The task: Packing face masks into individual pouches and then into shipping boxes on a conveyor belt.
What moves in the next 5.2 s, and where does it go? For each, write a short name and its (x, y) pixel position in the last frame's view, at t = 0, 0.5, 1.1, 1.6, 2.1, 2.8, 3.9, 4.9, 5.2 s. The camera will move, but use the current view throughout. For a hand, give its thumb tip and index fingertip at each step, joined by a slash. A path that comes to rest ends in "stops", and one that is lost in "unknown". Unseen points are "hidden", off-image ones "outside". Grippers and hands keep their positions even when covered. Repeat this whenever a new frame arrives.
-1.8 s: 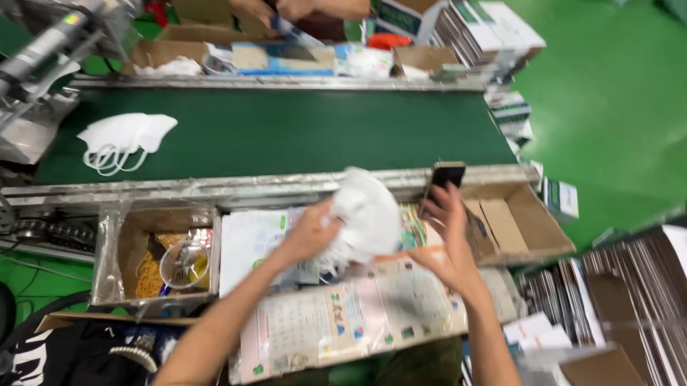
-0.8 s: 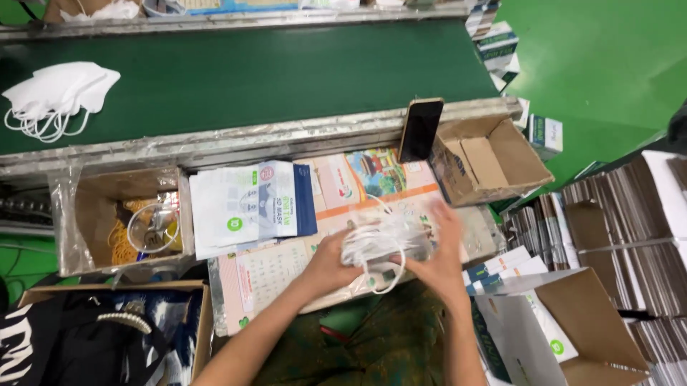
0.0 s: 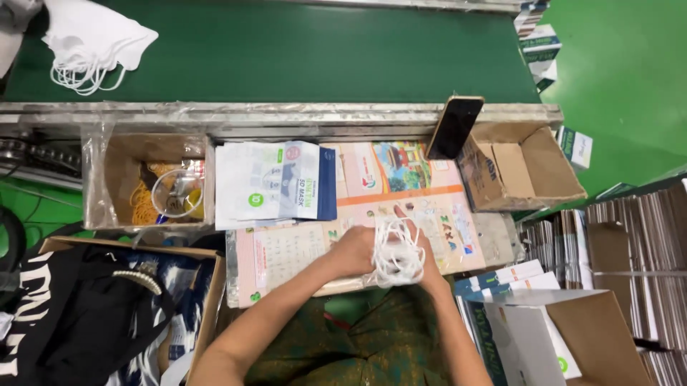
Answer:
stack of white face masks: (398, 252) (398, 227) (399, 221) (384, 224) hidden hidden hidden hidden hidden
white and blue mask pouch: (283, 182) (283, 182) (319, 191) (363, 199) (385, 247) (418, 244) (406, 200) stops
silver and red foil packet: hidden hidden hidden hidden hidden hidden (474, 160) (469, 239) (474, 257)
left hand: (384, 267)/(391, 249) (378, 216)/(376, 195) (354, 206)/(352, 205) (390, 221)/(375, 168) (404, 241)/(405, 215) (423, 235)/(420, 233) (388, 187)/(376, 149) (433, 242)/(441, 226) (434, 267)/(445, 247)
right hand: (389, 249)/(398, 210) (381, 248)/(390, 223) (394, 240)/(400, 221) (396, 232)/(394, 212) (419, 243)/(414, 229) (429, 241)/(438, 237) (481, 171)/(482, 159) (461, 263)/(527, 223) (483, 281)/(517, 257)

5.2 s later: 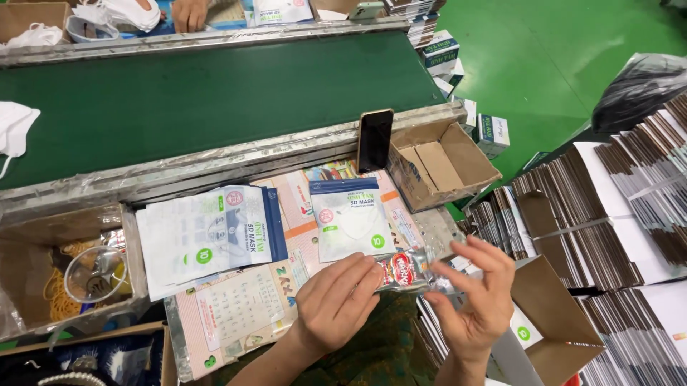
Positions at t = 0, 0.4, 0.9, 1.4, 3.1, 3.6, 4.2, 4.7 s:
stack of white face masks: hidden hidden hidden (111, 102) (111, 102) (111, 102) (84, 116) (275, 186)
silver and red foil packet: (406, 270) (408, 300) (421, 339) (416, 316) hidden (420, 286) hidden hidden
left hand: (374, 288)/(376, 269) (382, 304)/(378, 286) (389, 331)/(388, 324) (388, 332)/(378, 269) unknown
right hand: (419, 292)/(443, 260) (390, 328)/(401, 327) (424, 355)/(438, 331) (434, 316)/(460, 290) unknown

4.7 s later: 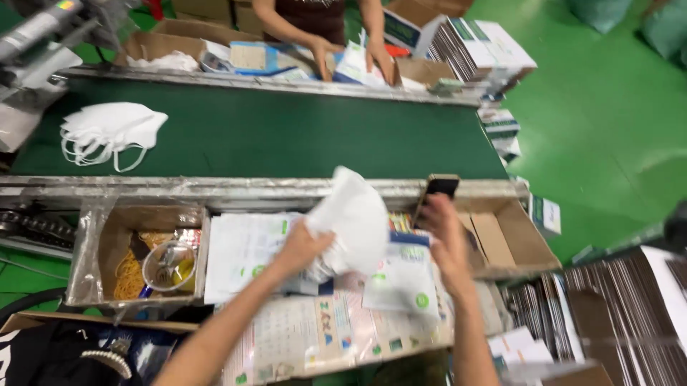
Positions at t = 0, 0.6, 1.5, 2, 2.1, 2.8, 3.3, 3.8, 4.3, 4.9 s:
stack of white face masks: (348, 223) (547, 331) (375, 331) (375, 333) (377, 347) (422, 309) (393, 296) hidden hidden hidden
white and blue mask pouch: (401, 276) (406, 267) (429, 276) stops
white and blue mask pouch: (268, 252) (268, 252) (268, 252) (268, 252) (268, 252) (314, 264) (333, 278) (400, 340) (394, 351) (408, 298)
left hand: (330, 235)/(327, 222) (410, 312)/(414, 281) (368, 356)/(365, 312) (372, 363)/(370, 316) (370, 363)/(369, 332) (351, 283)/(347, 270) (362, 285)/(360, 270) (409, 345)/(409, 288) (401, 342)/(402, 328) (394, 258)/(394, 263)
right hand: (434, 241)/(445, 200) (544, 329)/(576, 327) (371, 349)/(387, 306) (363, 352)/(373, 309) (363, 351)/(379, 296) (409, 319)/(421, 297) (385, 305)/(391, 293) (414, 345)/(416, 335) (414, 357)/(416, 340) (437, 313)/(472, 281)

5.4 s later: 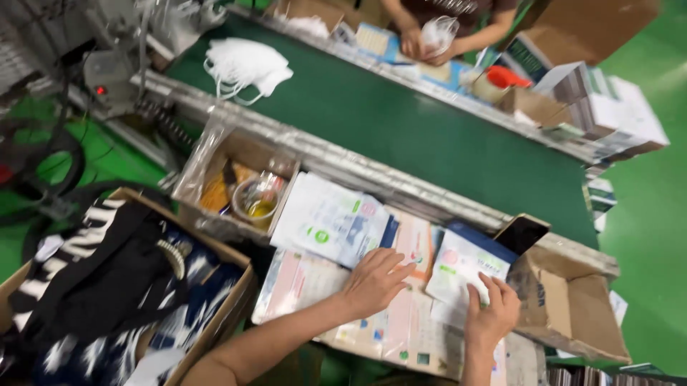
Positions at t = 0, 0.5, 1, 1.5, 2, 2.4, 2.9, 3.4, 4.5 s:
stack of white face masks: (247, 66) (247, 66) (247, 66) (316, 90) (407, 182) (457, 357) (443, 310) (414, 318) (444, 329)
white and blue mask pouch: (342, 224) (342, 224) (342, 224) (342, 224) (342, 224) (342, 224) (342, 224) (342, 224) (368, 248)
left hand: (405, 286)/(413, 261) (368, 284)/(378, 264) (367, 272)/(381, 255) (348, 121)/(332, 72) (389, 181)/(392, 172) (380, 279)/(402, 268) (411, 345)/(417, 306) (401, 352)/(404, 293) (388, 278)/(388, 270)
right hand: (467, 295)/(479, 280) (403, 304)/(392, 293) (403, 300)/(406, 292) (404, 297)/(406, 286) (444, 279)/(474, 255) (471, 342)/(481, 310) (443, 336)/(472, 327) (395, 347)/(415, 317) (419, 335)/(433, 323)

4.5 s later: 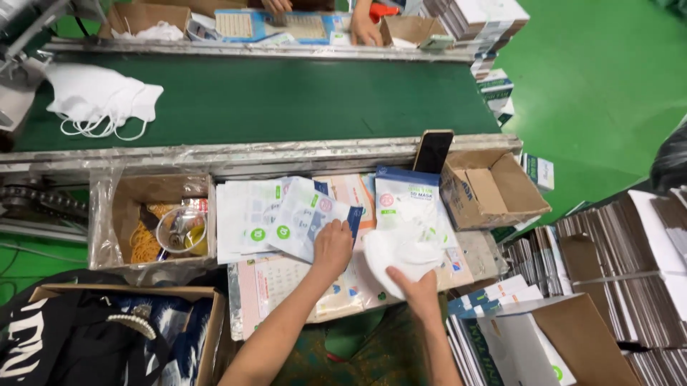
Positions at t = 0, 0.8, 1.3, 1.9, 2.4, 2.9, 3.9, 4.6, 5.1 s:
stack of white face masks: (401, 255) (403, 272) hidden hidden hidden hidden hidden hidden hidden
white and blue mask pouch: (313, 220) (367, 277) (372, 295) (387, 292) (394, 289) (409, 231) (412, 197) stops
left hand: (347, 236)/(344, 229) (390, 288)/(394, 253) (394, 285)/(393, 266) (396, 282)/(394, 273) (408, 274)/(402, 267) (388, 188)/(392, 191) (355, 235)/(354, 217) (360, 238)/(359, 222) (356, 240)/(358, 226)
right hand: (389, 270)/(397, 254) (401, 291)/(402, 287) (409, 292)/(408, 286) (405, 289)/(417, 263) (413, 276)/(416, 271) (415, 244)/(472, 207) (371, 249)/(363, 238) (365, 246)/(367, 235) (365, 245)/(366, 236)

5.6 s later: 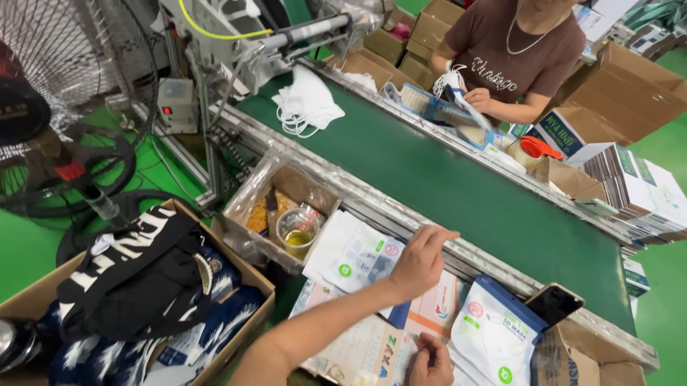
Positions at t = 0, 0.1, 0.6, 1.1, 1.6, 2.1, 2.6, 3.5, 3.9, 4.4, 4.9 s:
stack of white face masks: (308, 103) (308, 103) (308, 103) (308, 103) (359, 141) (469, 336) outside (420, 382) (449, 378) (444, 376) (434, 349)
white and blue mask pouch: (363, 263) (363, 263) (363, 263) (363, 263) (363, 263) (363, 263) (363, 263) (363, 263) (363, 263) (382, 288) (383, 281)
left hand: (434, 255)/(452, 236) (437, 240)/(458, 219) (424, 202)/(437, 183) (405, 182)/(414, 153) (364, 155)/(366, 137) (456, 329)/(461, 316) outside/(438, 360) outside/(429, 373) (433, 311)/(427, 301) (415, 324)/(414, 314) (413, 322)/(408, 316)
right hand: (427, 346)/(426, 336) (426, 347)/(425, 337) (420, 347)/(420, 340) (417, 349)/(418, 344) (421, 346)/(421, 340) (482, 345)/(495, 316) outside (419, 377)/(446, 343) (433, 379)/(442, 368) (427, 383)/(444, 368) (421, 356)/(431, 345)

